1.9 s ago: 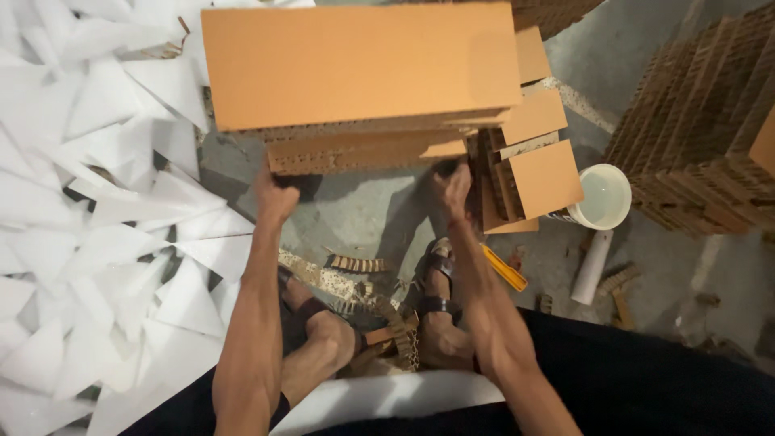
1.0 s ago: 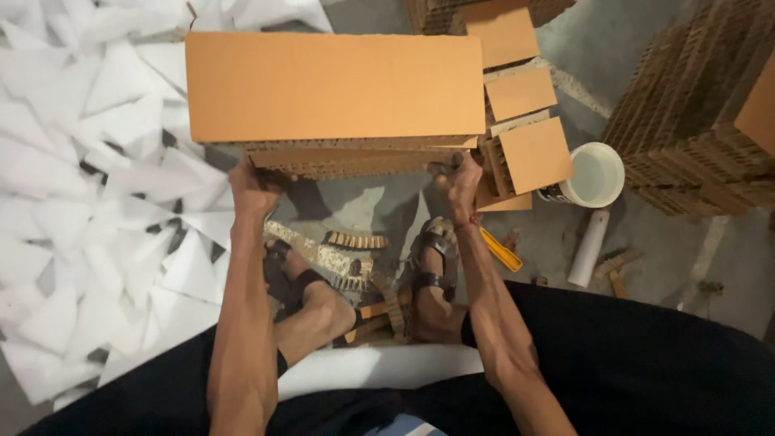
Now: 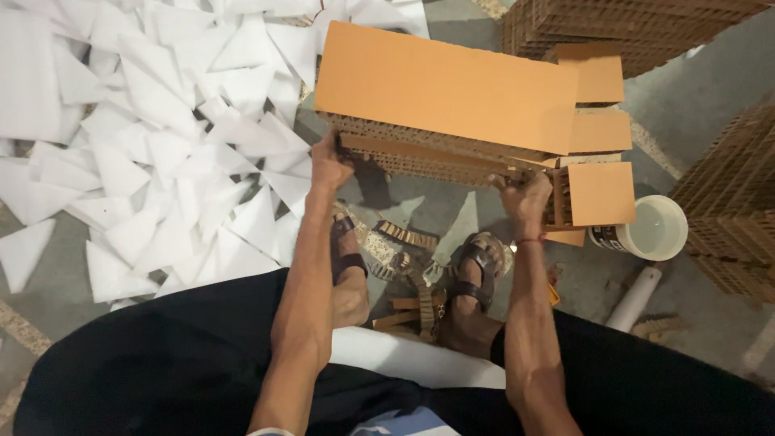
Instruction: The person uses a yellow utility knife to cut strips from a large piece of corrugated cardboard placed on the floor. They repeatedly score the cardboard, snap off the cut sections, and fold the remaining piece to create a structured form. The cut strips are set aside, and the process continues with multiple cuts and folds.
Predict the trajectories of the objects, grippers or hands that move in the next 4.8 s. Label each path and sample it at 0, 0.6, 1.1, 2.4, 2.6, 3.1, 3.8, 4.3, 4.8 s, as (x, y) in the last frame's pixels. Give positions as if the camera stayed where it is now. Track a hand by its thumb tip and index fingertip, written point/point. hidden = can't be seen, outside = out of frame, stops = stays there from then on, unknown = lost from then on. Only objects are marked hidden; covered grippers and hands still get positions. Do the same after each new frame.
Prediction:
stack of long orange honeycomb cardboard panels: (446, 102) (454, 108) (458, 116) (456, 111) stops
left hand: (358, 156)/(349, 129) (349, 147)/(356, 138) (365, 146)/(352, 138) (358, 142)/(352, 144) (364, 147)/(355, 133) (356, 141)/(353, 134) (368, 153)/(357, 125) (367, 145)/(358, 121) (356, 138)/(359, 129)
right hand: (491, 177)/(508, 178) (512, 169)/(526, 173) (526, 171)/(533, 165) (528, 171)/(537, 173) (525, 175)/(541, 163) (532, 171)/(542, 160) (534, 177)/(564, 150) (544, 170)/(555, 159) (543, 168)/(553, 161)

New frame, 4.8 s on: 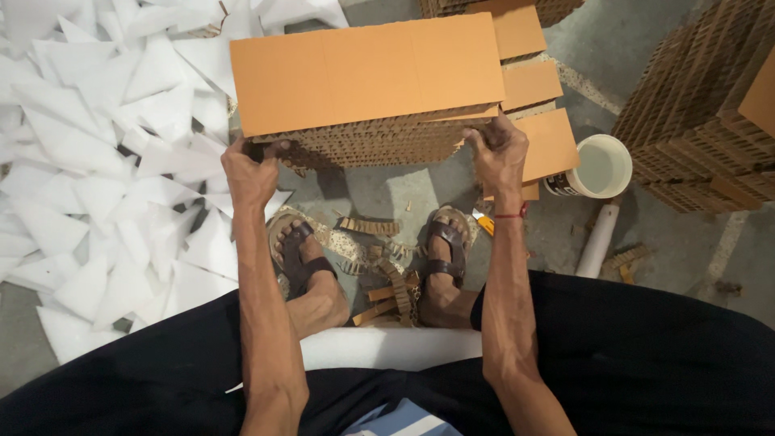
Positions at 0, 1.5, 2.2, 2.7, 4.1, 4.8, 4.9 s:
left hand: (275, 142)/(276, 132) (292, 162)/(280, 143) (289, 168)/(277, 146) (289, 168)/(281, 147) stops
right hand: (468, 129)/(475, 120) (447, 152)/(460, 143) (446, 150)/(462, 156) (448, 151)/(463, 154) (442, 158)/(450, 156) (440, 160)/(449, 158) (438, 161)/(450, 163)

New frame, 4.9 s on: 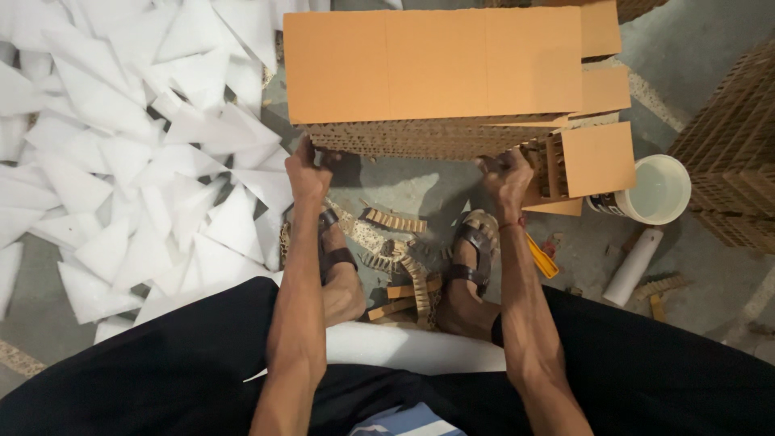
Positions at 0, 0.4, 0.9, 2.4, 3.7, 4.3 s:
left hand: (322, 148)/(320, 125) (324, 154)/(324, 129) (322, 156)/(323, 131) (335, 136)/(324, 123) (336, 131)/(326, 118) (324, 130)/(316, 122)
right hand: (483, 159)/(497, 162) (484, 154)/(502, 160) (485, 154)/(502, 164) (506, 145)/(513, 137) (517, 140)/(538, 157) (522, 138)/(543, 119)

